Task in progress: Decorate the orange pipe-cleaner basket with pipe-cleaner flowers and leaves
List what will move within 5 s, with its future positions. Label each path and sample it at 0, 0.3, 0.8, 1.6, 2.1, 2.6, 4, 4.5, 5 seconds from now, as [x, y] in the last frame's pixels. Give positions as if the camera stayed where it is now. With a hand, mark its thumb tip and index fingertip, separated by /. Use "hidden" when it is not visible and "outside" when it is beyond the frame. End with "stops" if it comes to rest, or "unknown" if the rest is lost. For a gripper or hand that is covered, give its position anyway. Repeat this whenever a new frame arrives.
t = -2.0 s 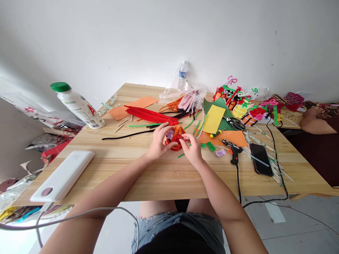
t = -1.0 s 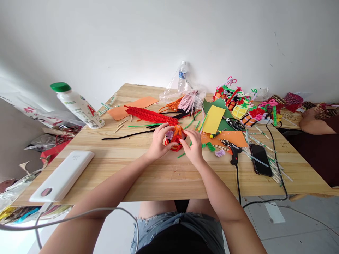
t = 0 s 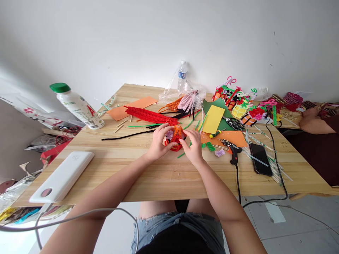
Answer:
left hand: [177, 142]/[174, 128] [177, 143]/[174, 127] [177, 143]/[174, 127] [177, 143]/[174, 128] [177, 143]/[173, 127] [176, 143]/[174, 127] [176, 143]/[173, 127] [176, 144]/[174, 127] [170, 140]/[165, 130]

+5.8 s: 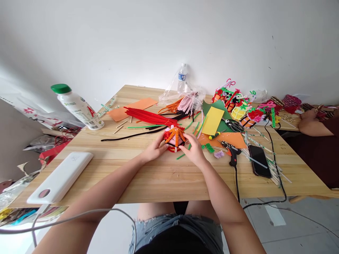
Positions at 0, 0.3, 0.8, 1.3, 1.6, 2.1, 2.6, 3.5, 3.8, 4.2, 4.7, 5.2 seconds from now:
green pipe-cleaner leaf: [201, 147] [201, 147] [201, 147] [198, 145] [198, 141] [174, 148] [175, 144] [176, 145] [176, 144] [176, 154] [177, 163] [172, 166]
left hand: [169, 144]/[169, 130] [164, 141]/[167, 131] [149, 138]/[149, 143] [166, 149]/[173, 147] [180, 171]/[184, 171] [174, 148]/[174, 158] [172, 147]/[172, 146] [178, 155]/[177, 156] [179, 157]/[177, 158] [177, 163]/[176, 165] stops
right hand: [180, 145]/[180, 135] [204, 134]/[202, 133] [205, 147]/[204, 141] [201, 146]/[199, 144] [200, 144]/[198, 144] [175, 156]/[171, 157] [179, 150]/[181, 151] [180, 150]/[178, 152] [180, 152]/[176, 152] [178, 158]/[176, 160] [178, 165]/[176, 166] [182, 155]/[182, 156]

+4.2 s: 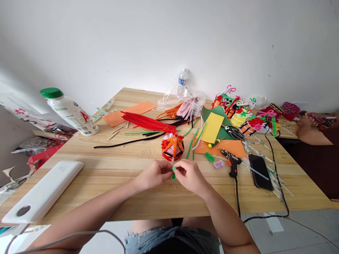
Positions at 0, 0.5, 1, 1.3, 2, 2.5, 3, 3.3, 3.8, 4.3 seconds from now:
green pipe-cleaner leaf: [173, 174] [174, 181] [169, 183] [167, 179] [166, 184] [168, 179] [172, 173] [174, 167] [168, 163] [172, 162]
left hand: [174, 175]/[173, 176] [173, 177]/[172, 178] [172, 175]/[171, 175] [175, 172]/[172, 172] [175, 175]/[178, 164] [177, 174]/[177, 172] [178, 172]/[174, 173] [177, 167]/[173, 163] [170, 157]/[165, 159] [172, 161]/[167, 165]
right hand: [176, 169]/[173, 172] [175, 177]/[173, 177] [179, 166]/[179, 167] [197, 151]/[195, 153] [171, 171]/[171, 167] [176, 167]/[175, 171] [179, 162]/[178, 166] [177, 163]/[177, 163] [165, 172]/[174, 167] [175, 161]/[176, 159]

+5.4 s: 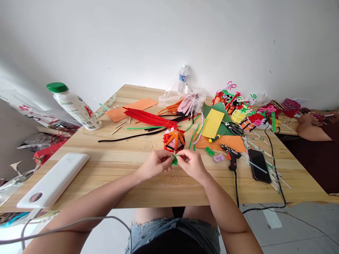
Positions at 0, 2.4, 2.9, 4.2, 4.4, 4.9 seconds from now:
green pipe-cleaner leaf: [174, 160] [165, 145] stops
black hot glue gun: [233, 154] [190, 157] [192, 160] stops
left hand: [176, 159]/[175, 162] [168, 144]/[167, 144] stops
right hand: [178, 156]/[176, 158] [188, 168]/[185, 165] [190, 169]/[188, 164] [188, 171]/[188, 162] [188, 171]/[186, 166] [188, 170]/[186, 165]

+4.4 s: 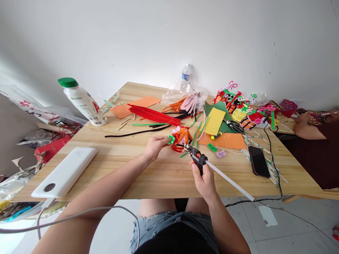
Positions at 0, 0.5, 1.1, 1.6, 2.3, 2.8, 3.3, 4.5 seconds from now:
green pipe-cleaner leaf: [172, 139] [172, 139] [172, 139] [171, 139] [171, 139] [171, 139] [170, 139] [181, 154]
black hot glue gun: [197, 156] [197, 155] [199, 153] [197, 153] [197, 157] [252, 147] hidden [232, 143]
left hand: [174, 138]/[173, 139] [174, 138]/[173, 139] [174, 138]/[172, 139] [174, 139]/[173, 139] [174, 139]/[172, 139] [173, 138]/[171, 139] [173, 138]/[171, 139] [185, 153]/[183, 156]
right hand: [194, 164]/[191, 160] [194, 163]/[191, 159] [195, 162]/[195, 156] [194, 161]/[194, 153] [194, 166]/[192, 160] [246, 144]/[245, 151] unknown

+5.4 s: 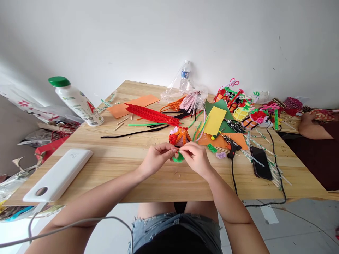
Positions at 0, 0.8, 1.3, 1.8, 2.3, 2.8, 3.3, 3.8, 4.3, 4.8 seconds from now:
green pipe-cleaner leaf: [179, 157] [177, 151] [177, 156] [177, 157] [178, 156] [178, 151] [177, 151] [178, 151] [180, 145] [180, 143]
left hand: [180, 151]/[177, 153] [177, 149]/[173, 148] [175, 153]/[176, 154] [176, 153]/[178, 156] [178, 154]/[178, 151] [181, 154]/[183, 156] [181, 152]/[178, 159] [180, 152]/[177, 157] [178, 146]/[177, 148] [178, 142]/[178, 142]
right hand: [181, 150]/[178, 152] [184, 149]/[180, 148] [181, 152]/[177, 152] [180, 152]/[176, 153] [183, 152]/[179, 153] [183, 148]/[183, 150] [181, 147]/[183, 149] [181, 147]/[183, 149] [184, 145]/[184, 148] [186, 142]/[184, 144]

